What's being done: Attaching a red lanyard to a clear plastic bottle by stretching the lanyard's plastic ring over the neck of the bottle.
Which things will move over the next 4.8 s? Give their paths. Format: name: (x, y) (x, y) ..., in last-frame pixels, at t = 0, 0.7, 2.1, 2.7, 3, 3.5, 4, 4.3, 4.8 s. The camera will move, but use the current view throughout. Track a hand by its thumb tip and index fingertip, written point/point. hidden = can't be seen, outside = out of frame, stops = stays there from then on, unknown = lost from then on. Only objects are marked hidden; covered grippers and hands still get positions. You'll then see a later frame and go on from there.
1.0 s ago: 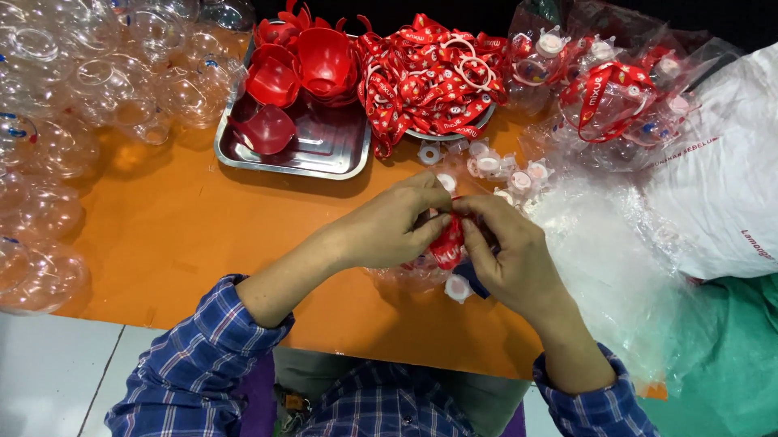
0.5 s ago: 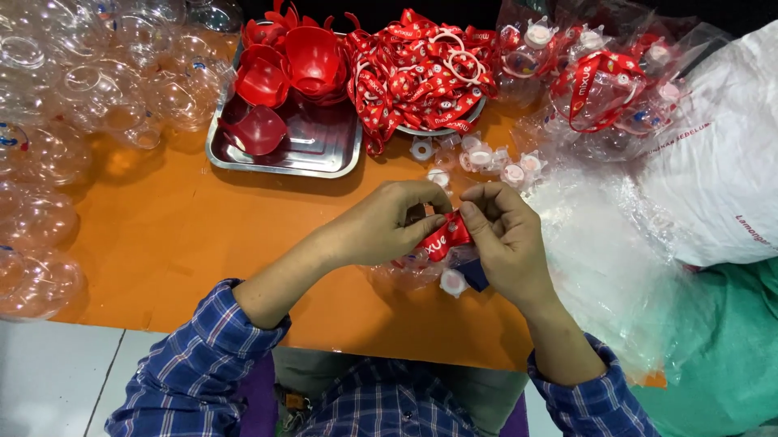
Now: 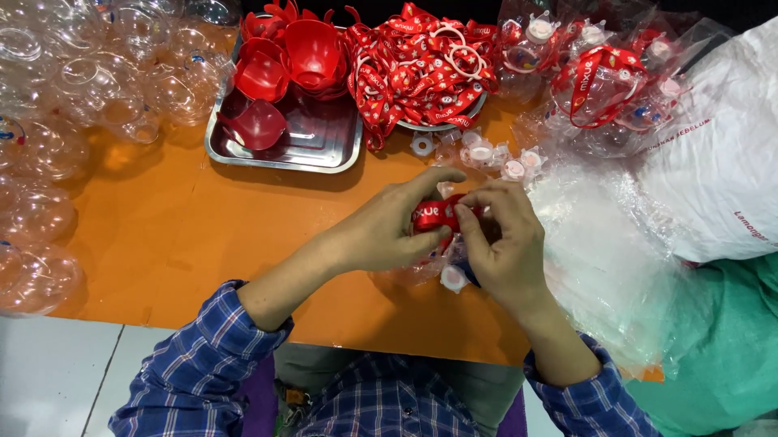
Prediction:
red lanyard: (438, 216) (438, 225) (424, 212) (418, 202) (418, 200) (409, 202) (411, 208) (408, 205) (385, 228)
clear plastic bottle with white cap in a clear bag: (416, 261) (423, 262) (418, 256) (414, 250) (412, 248) (409, 245) (409, 246) (410, 244) (401, 248)
left hand: (446, 235)/(463, 179) (425, 248)/(455, 180) (414, 227)/(415, 203) (406, 202)/(407, 194) (401, 206)/(406, 199) (391, 219)/(392, 212) (389, 219)/(408, 204) (394, 205)/(401, 205) (385, 193)/(402, 198)
right hand: (461, 203)/(462, 203) (450, 236)/(444, 201) (432, 216)/(429, 201) (432, 206)/(426, 194) (428, 206)/(423, 191) (430, 205)/(430, 205) (432, 209)/(426, 207) (430, 211)/(422, 210) (405, 229)/(393, 222)

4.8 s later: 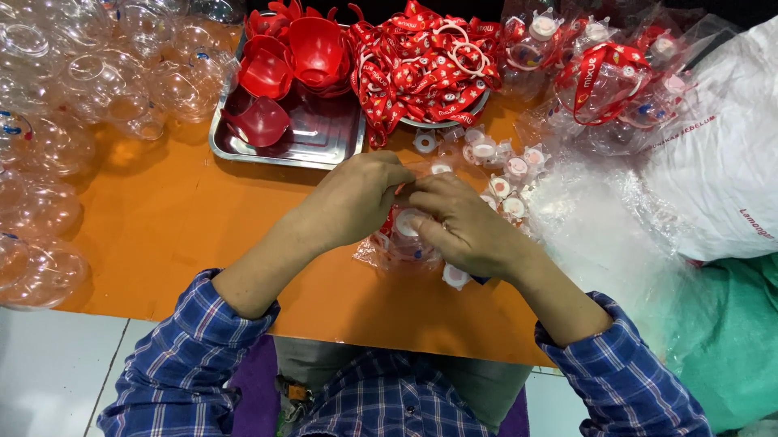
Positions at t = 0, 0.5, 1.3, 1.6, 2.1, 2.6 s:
red lanyard: (389, 222) (402, 214) (422, 201) stops
clear plastic bottle with white cap in a clear bag: (405, 242) (399, 249) (421, 229) (422, 229) (421, 227) (439, 221)
left hand: (389, 187)/(405, 192) (398, 189)/(411, 183) (426, 237)/(458, 170) (400, 173)/(396, 185) (401, 173)/(417, 147) (418, 233)/(427, 158)
right hand: (409, 222)/(396, 216) (366, 216)/(402, 250) (451, 244)/(441, 212) (456, 234)/(452, 223) (468, 216)/(476, 217) (485, 222)/(501, 160)

